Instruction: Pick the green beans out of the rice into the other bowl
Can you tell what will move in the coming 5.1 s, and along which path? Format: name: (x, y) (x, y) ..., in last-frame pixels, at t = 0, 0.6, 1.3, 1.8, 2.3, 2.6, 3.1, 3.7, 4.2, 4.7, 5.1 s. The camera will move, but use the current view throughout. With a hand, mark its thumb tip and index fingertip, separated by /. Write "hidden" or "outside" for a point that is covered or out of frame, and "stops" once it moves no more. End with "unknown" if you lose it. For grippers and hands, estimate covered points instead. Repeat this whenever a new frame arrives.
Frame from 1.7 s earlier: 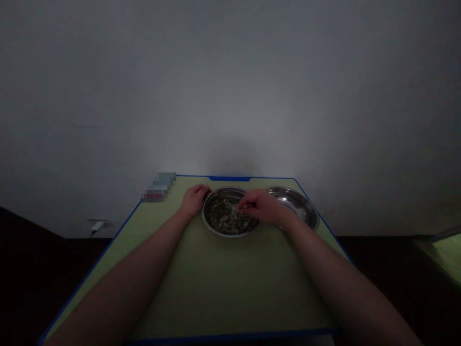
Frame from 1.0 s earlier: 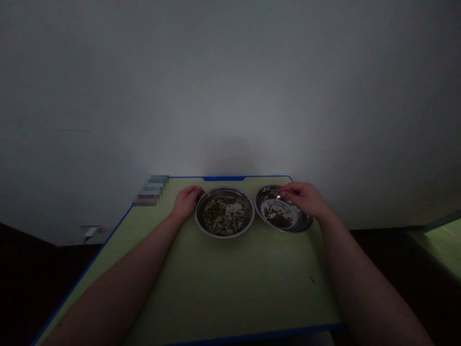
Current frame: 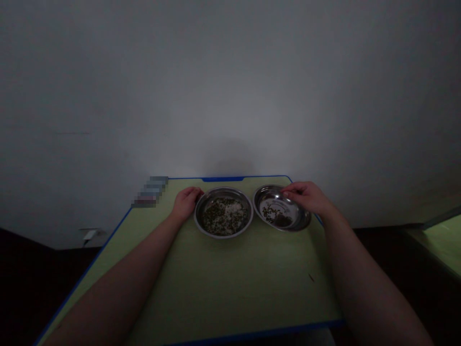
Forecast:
pinch of green mung beans: hidden hidden hidden (213, 202) (226, 197) (249, 201) (270, 203) (288, 198) hidden hidden hidden
right hand: (283, 194)/(280, 194) (262, 199)/(260, 199) (211, 212)/(213, 209) (214, 204)/(213, 206) (224, 196)/(230, 204) (249, 195)/(253, 204) (271, 191)/(274, 199) (284, 191)/(286, 194) (288, 190)/(287, 191) (220, 208)/(217, 206) (214, 210)/(211, 210)

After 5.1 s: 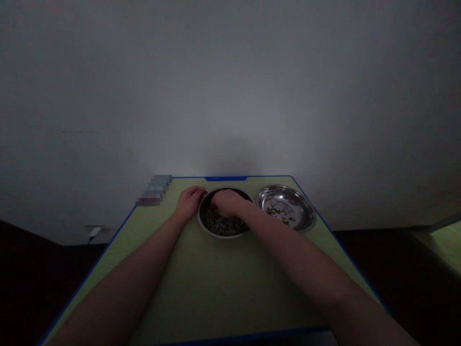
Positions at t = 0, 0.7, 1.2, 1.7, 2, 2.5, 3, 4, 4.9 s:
pinch of green mung beans: hidden (241, 198) (240, 202) (242, 202) (242, 202) (241, 201) (246, 201) (280, 203) hidden
right hand: (217, 210)/(213, 209) (239, 197)/(240, 201) (240, 206)/(236, 196) (245, 203)/(242, 193) (245, 205)/(239, 197) (244, 204)/(237, 202) (251, 201)/(248, 196) (283, 206)/(276, 201) (244, 204)/(239, 201)

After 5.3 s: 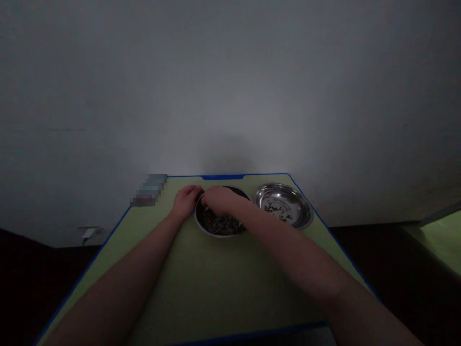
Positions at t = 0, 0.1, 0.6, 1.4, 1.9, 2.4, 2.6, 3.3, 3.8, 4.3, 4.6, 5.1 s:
pinch of green mung beans: hidden hidden (209, 206) (216, 200) (245, 197) (279, 195) (283, 196) (284, 203) (282, 205) hidden hidden hidden
right hand: (214, 207)/(207, 208) (214, 207)/(210, 208) (212, 206)/(210, 208) (220, 201)/(213, 203) (247, 196)/(242, 194) (280, 195)/(276, 192) (283, 197)/(279, 195) (282, 201)/(284, 207) (282, 203)/(282, 208) (282, 200)/(282, 203) (280, 197)/(278, 199) (221, 206)/(219, 204)

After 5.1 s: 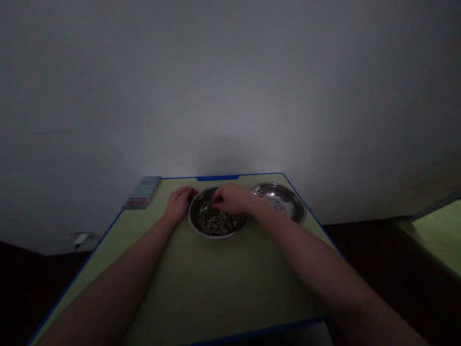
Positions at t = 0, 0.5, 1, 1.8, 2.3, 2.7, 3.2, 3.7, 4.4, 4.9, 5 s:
pinch of green mung beans: hidden hidden (220, 201) (230, 197) (222, 202) (221, 202) (254, 194) (276, 197) (275, 197) hidden hidden
right hand: (216, 207)/(213, 205) (209, 211)/(210, 209) (221, 200)/(220, 205) (225, 195)/(230, 198) (225, 192)/(219, 193) (228, 183)/(220, 191) (263, 173)/(252, 186) (294, 176)/(275, 190) (291, 179)/(274, 192) (240, 197)/(236, 196) (225, 203)/(221, 200)

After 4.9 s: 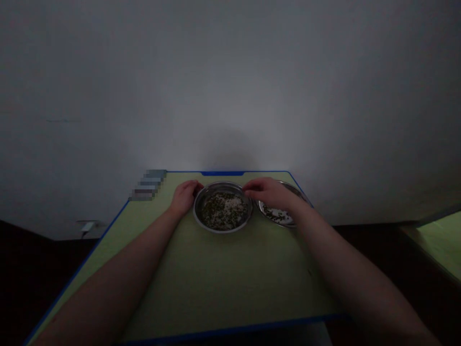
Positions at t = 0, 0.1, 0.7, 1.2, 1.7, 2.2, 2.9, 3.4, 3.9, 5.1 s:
pinch of green mung beans: hidden hidden hidden (212, 196) (226, 197) (231, 196) (281, 199) (282, 202) (283, 204) hidden
right hand: (245, 193)/(242, 192) (230, 198)/(226, 195) (212, 206)/(209, 207) (214, 196)/(210, 198) (225, 190)/(221, 192) (236, 177)/(229, 189) (286, 184)/(280, 193) (281, 187)/(280, 198) (280, 188)/(279, 200) (232, 199)/(229, 198)

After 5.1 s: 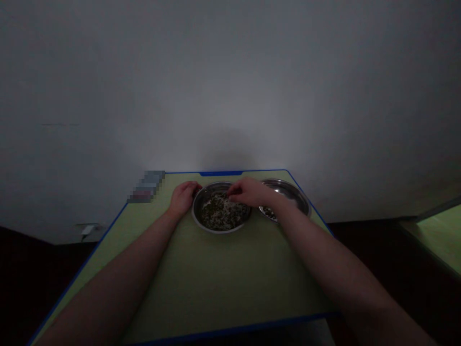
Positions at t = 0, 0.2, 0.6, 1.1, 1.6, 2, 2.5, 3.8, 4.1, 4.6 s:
pinch of green mung beans: hidden hidden hidden (212, 197) (225, 199) (227, 202) (230, 197) (281, 192) stops
right hand: (231, 200)/(228, 198) (217, 203)/(209, 204) (212, 206)/(209, 208) (214, 197)/(215, 202) (221, 191)/(222, 195) (225, 191)/(224, 195) (227, 195)/(231, 199) (281, 190)/(277, 188) (284, 191)/(280, 189) (277, 193)/(283, 198)

